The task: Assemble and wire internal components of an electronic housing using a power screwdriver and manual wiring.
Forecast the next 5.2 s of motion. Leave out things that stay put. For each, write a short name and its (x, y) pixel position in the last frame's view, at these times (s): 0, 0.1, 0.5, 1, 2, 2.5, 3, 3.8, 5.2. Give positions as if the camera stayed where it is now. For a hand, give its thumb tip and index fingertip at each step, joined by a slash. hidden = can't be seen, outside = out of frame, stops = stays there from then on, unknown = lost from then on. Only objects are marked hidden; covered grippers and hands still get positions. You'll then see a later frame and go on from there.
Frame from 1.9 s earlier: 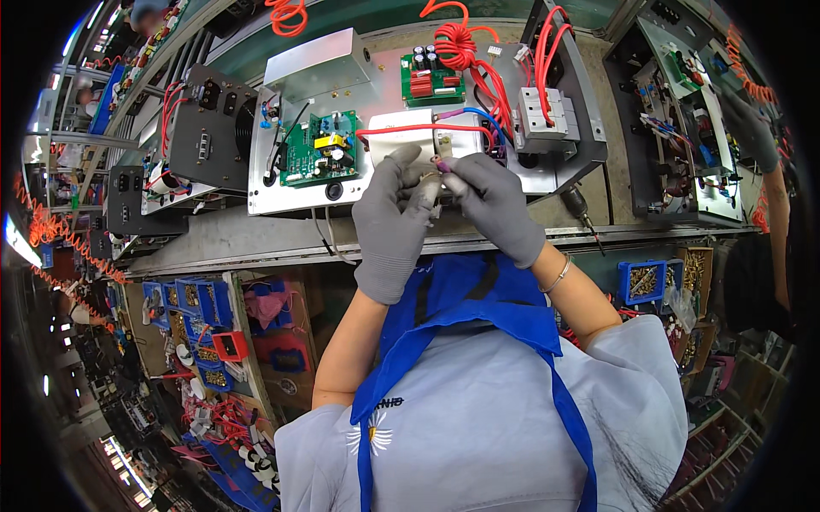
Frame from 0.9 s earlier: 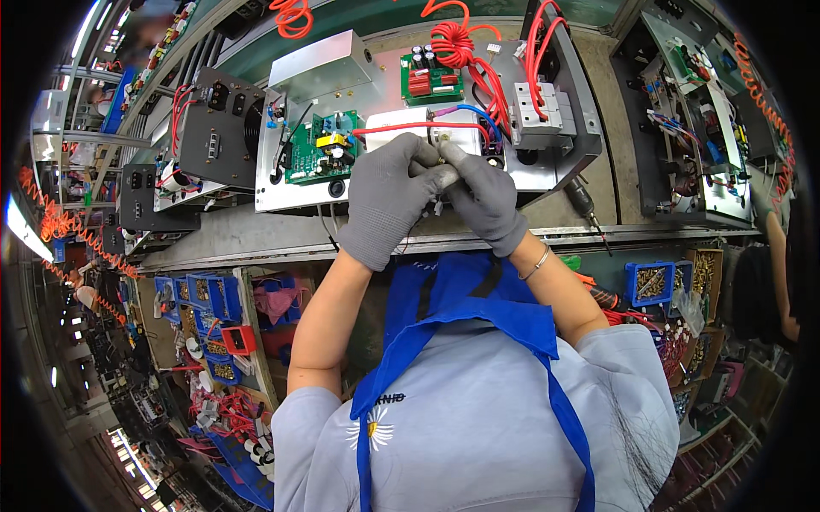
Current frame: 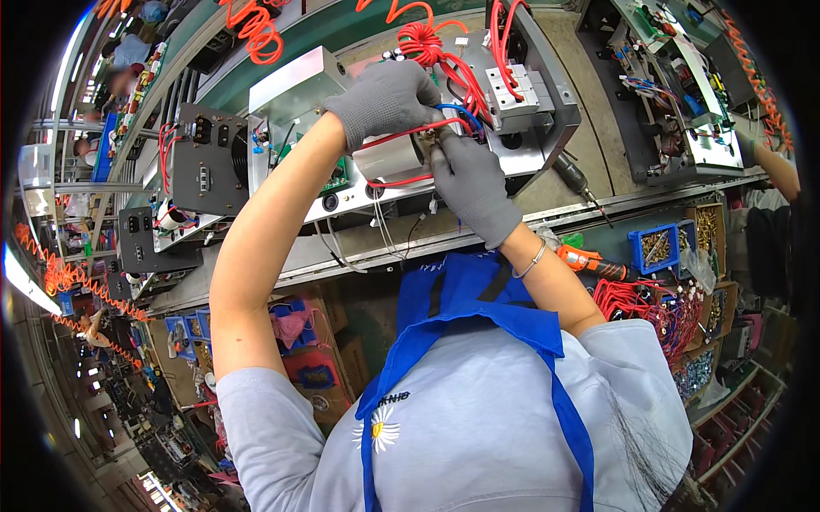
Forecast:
left hand: (439, 121)/(425, 105) (439, 122)/(424, 106) (437, 123)/(422, 115) (431, 100)/(450, 102) (414, 107)/(426, 112) (425, 147)/(430, 129) (438, 138)/(430, 133) (425, 128)/(423, 119) (302, 304)/(316, 295)
right hand: (434, 151)/(440, 137) (435, 151)/(442, 141) (431, 148)/(438, 148) (432, 152)/(435, 149) (433, 155)/(438, 151) (435, 156)/(439, 159) (445, 150)/(445, 156) (438, 147)/(440, 148) (450, 113)/(450, 127)

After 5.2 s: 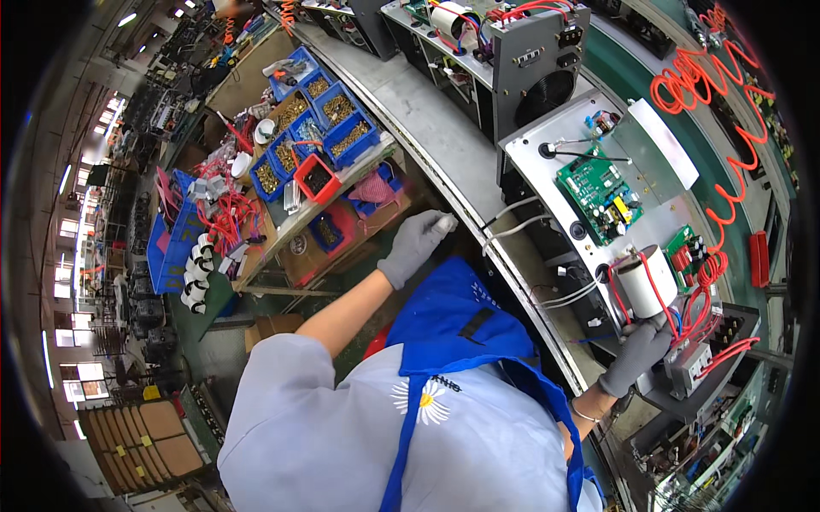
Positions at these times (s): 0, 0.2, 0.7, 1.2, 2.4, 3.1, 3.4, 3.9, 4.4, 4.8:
metal socket wrench with taped handle: hidden hidden hidden (342, 108) (624, 358) (628, 342) (629, 346) (639, 361) hidden hidden
left hand: (448, 219)/(454, 224) (409, 165)/(403, 162) (348, 124)/(347, 123) (347, 107)/(348, 107) (693, 317)/(678, 306) (682, 319)/(661, 305) (680, 323)/(659, 304) (678, 326)/(662, 306) (678, 343)/(671, 329) (676, 337)/(666, 323)
right hand: (667, 311)/(653, 309) (669, 328)/(658, 323) (665, 350)/(668, 342) (666, 354)/(668, 345) (616, 374)/(619, 352) (605, 354)/(628, 349) (600, 357)/(621, 338) (639, 368)/(614, 346) (637, 382)/(612, 349) (631, 360)/(601, 349)

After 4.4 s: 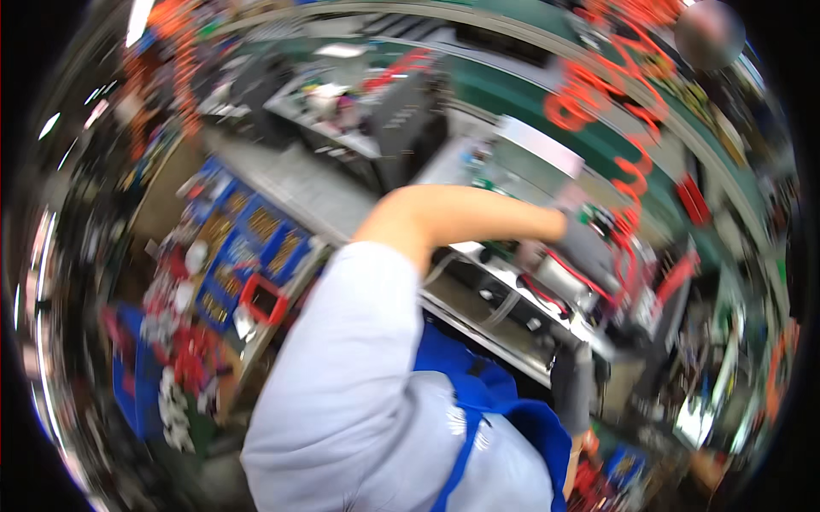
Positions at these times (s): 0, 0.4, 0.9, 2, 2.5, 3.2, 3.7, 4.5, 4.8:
left hand: (610, 293)/(602, 284) (606, 289)/(595, 282) (607, 288)/(595, 278) (609, 278)/(588, 267) (605, 282)/(583, 272) (607, 296)/(592, 283) (605, 285)/(582, 276) stops
right hand: (590, 344)/(554, 331) (576, 330)/(545, 336) (627, 328)/(578, 323) (590, 333)/(552, 332) (579, 328)/(543, 325) (570, 338)/(538, 334) (615, 332)/(564, 323) (588, 324)/(539, 327) (569, 330)/(532, 332)

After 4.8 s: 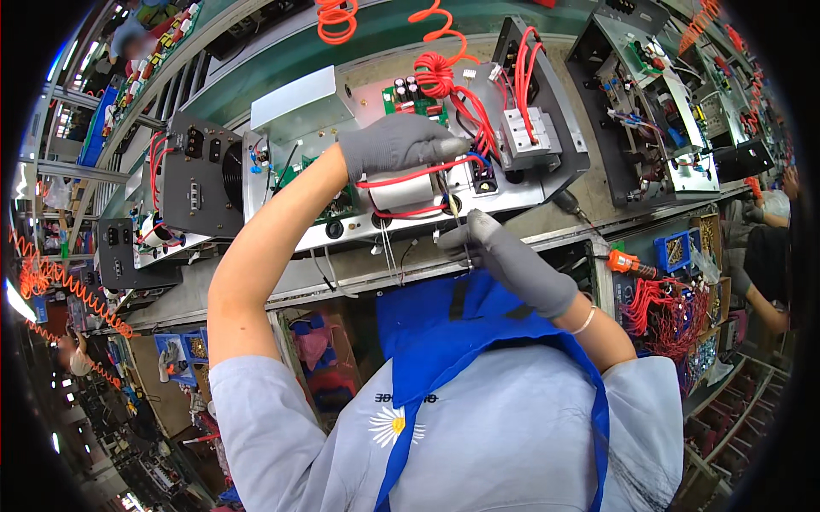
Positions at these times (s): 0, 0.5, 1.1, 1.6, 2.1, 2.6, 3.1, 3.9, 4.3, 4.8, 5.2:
metal socket wrench with taped handle: (457, 216) (468, 209) (482, 219) (473, 219) (464, 220) (459, 219) (461, 217) (481, 199) (502, 246) (362, 248) (350, 253)
left hand: (465, 146)/(443, 151) (458, 137)/(456, 109) (505, 240)/(505, 226) (426, 121)/(426, 119) (444, 150)/(444, 154) (445, 153)/(437, 151) (447, 146)/(442, 151) (474, 161)/(457, 154) (429, 187)/(416, 148) (357, 242)/(372, 234) (302, 225)/(314, 204)
right hand: (470, 218)/(441, 245) (458, 254)/(449, 231) (490, 274)/(503, 213) (481, 244)/(481, 213) (465, 245)/(470, 211) (456, 243)/(467, 205) (458, 246)/(467, 203) (490, 226)/(488, 190) (525, 272)/(511, 243) (409, 242)/(393, 239) (387, 286)/(375, 285)

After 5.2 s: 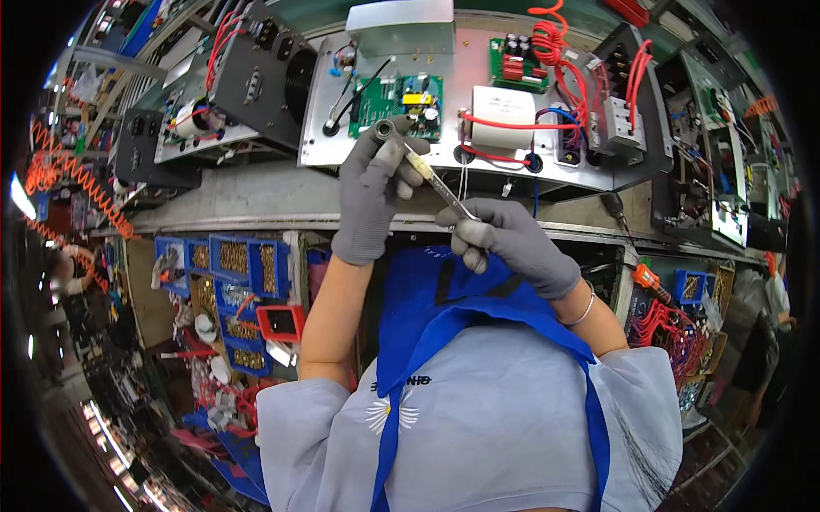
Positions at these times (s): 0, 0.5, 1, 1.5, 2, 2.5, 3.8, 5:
metal socket wrench with taped handle: (433, 179) (465, 161) (464, 158) (459, 164) (459, 149) (466, 160) (472, 152) (458, 156)
left hand: (392, 135)/(405, 120) (447, 110)/(472, 67) (458, 116)/(533, 100) (463, 119)/(555, 117) (460, 119)/(548, 115) (458, 118)/(553, 116) (467, 119)/(552, 120) (458, 116)/(546, 116)
right hand: (464, 223)/(444, 222) (463, 183)/(445, 174) (457, 183)/(455, 169) (429, 200)/(432, 188) (460, 168)/(440, 160) (450, 178)/(429, 179) (469, 160)/(440, 163) (452, 169)/(430, 175)

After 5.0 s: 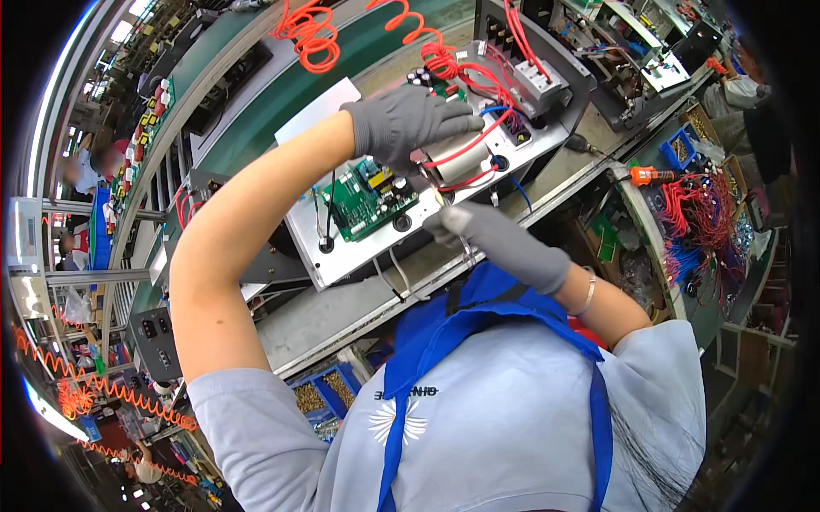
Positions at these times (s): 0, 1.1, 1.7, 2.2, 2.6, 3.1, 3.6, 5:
metal socket wrench with taped handle: (439, 201) (432, 204) (436, 197) (442, 207) (439, 204) (437, 200) (436, 194) (463, 196)
left hand: (416, 169)/(479, 121) (411, 182)/(471, 126) (413, 177)/(474, 116) (410, 168)/(477, 113) (412, 173)/(479, 118) (408, 170)/(482, 115) (405, 196)/(444, 145) (498, 151)/(525, 105)
right hand: (443, 214)/(427, 230) (433, 225)/(412, 236) (430, 209)/(433, 232) (439, 216)/(423, 234) (445, 221)/(421, 226) (445, 227)/(423, 221) (419, 202)/(430, 205) (488, 221)/(468, 194)

